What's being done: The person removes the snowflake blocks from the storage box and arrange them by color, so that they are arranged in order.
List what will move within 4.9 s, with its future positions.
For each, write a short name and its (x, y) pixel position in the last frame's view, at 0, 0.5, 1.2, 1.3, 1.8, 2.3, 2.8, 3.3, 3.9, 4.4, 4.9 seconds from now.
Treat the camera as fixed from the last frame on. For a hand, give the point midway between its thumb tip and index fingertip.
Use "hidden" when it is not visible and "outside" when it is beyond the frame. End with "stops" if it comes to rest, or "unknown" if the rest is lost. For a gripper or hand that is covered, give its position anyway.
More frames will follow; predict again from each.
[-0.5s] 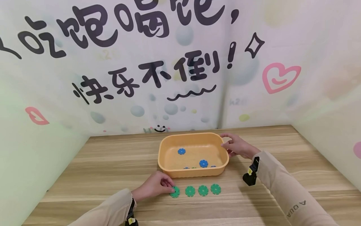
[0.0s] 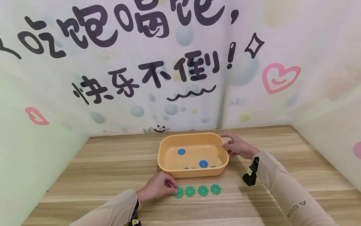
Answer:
green snowflake block: (194, 168) (194, 168) (194, 168) (194, 168) hidden hidden hidden hidden hidden (189, 166) (185, 164)
blue snowflake block: (213, 166) (213, 166) (213, 166) (213, 166) (213, 166) (212, 166) (210, 166) (200, 164) (193, 163) stops
left hand: (177, 190) (177, 189) (188, 167) (191, 162) (208, 159) (211, 168) (205, 168) (199, 166) (195, 166) (187, 165) (183, 164)

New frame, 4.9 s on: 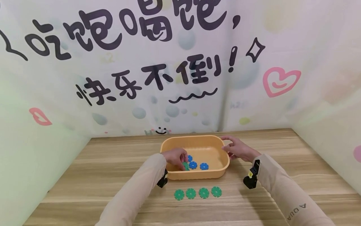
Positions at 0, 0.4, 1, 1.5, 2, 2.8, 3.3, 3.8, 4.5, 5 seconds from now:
green snowflake block: (186, 166) (184, 165) (184, 159) (172, 170) (163, 188) (167, 194) stops
left hand: (184, 166) (184, 162) (184, 158) (173, 168) (163, 184) (169, 190) (169, 192) (169, 191) (175, 182) (191, 164)

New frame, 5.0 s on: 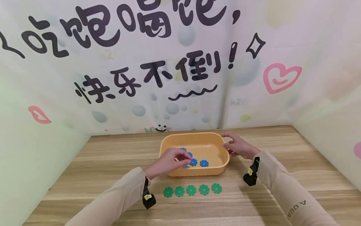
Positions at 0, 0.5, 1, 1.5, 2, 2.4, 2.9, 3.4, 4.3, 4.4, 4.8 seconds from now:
blue snowflake block: (204, 163) (204, 163) (204, 163) (204, 163) (204, 162) (204, 162) (205, 159) (209, 161) (219, 193) (220, 196) (220, 198)
left hand: (191, 162) (207, 158) (207, 158) (205, 163) (204, 164) (205, 161) (207, 157) (211, 159) (220, 190) (221, 193) (221, 195)

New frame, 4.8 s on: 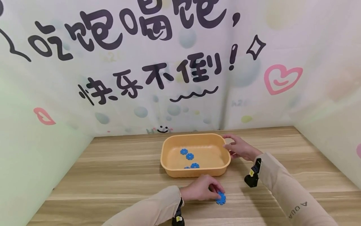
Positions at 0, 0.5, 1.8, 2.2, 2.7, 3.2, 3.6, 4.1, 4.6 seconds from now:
left hand: (222, 195) (224, 197) (223, 190) (212, 162) (206, 155) (200, 159) (196, 164) (194, 166) (192, 162)

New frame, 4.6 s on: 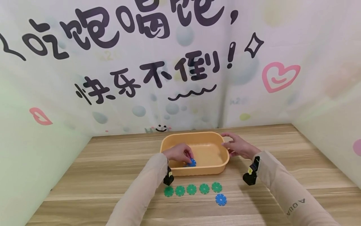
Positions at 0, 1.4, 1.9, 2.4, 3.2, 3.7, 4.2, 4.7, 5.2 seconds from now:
blue snowflake block: (192, 163) (206, 174) (208, 193) (207, 198) (209, 202) stops
left hand: (191, 161) (204, 171) (207, 190) (208, 195) (209, 199) (209, 198) (210, 191) (199, 166) (188, 151)

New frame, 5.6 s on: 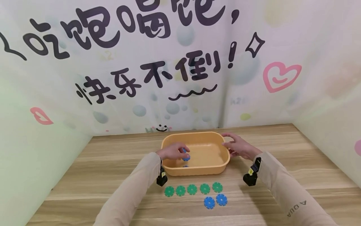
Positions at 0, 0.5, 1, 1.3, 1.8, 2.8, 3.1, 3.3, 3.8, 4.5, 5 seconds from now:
blue snowflake block: (186, 158) (186, 157) (185, 158) (186, 158) (188, 158) (196, 169) (195, 182) (194, 189) (195, 200) (193, 201) (193, 202)
left hand: (188, 154) (187, 158) (186, 158) (186, 157) (189, 156) (196, 166) (196, 180) (195, 187) (198, 198) (193, 197) (194, 199)

